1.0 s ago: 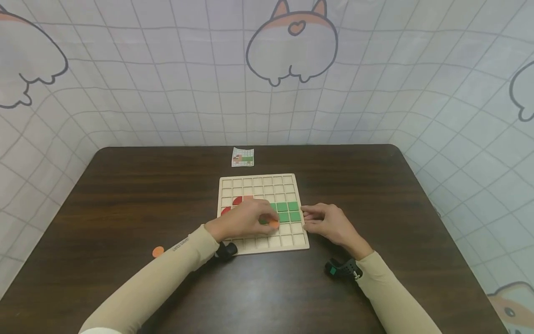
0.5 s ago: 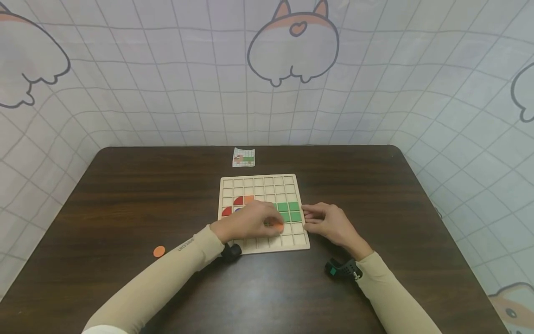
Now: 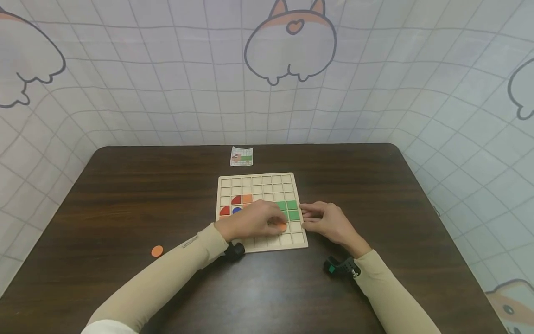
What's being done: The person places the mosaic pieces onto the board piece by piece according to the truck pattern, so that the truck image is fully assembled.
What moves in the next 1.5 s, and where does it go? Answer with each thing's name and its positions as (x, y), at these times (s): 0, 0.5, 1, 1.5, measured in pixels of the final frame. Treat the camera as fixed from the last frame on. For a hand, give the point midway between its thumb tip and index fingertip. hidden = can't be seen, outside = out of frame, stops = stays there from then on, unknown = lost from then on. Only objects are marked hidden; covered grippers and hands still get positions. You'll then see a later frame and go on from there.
left hand: (284, 224) (287, 224) (287, 225) (272, 221)

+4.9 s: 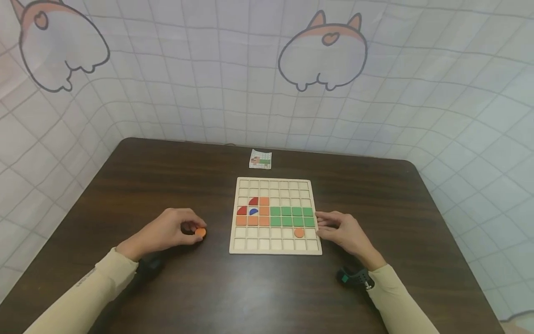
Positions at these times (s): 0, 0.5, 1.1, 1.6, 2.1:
orange round mosaic piece: (200, 232) (217, 230) (235, 227) (247, 229) (252, 231)
left hand: (206, 232) (223, 230) (239, 227) (251, 228) (255, 230)

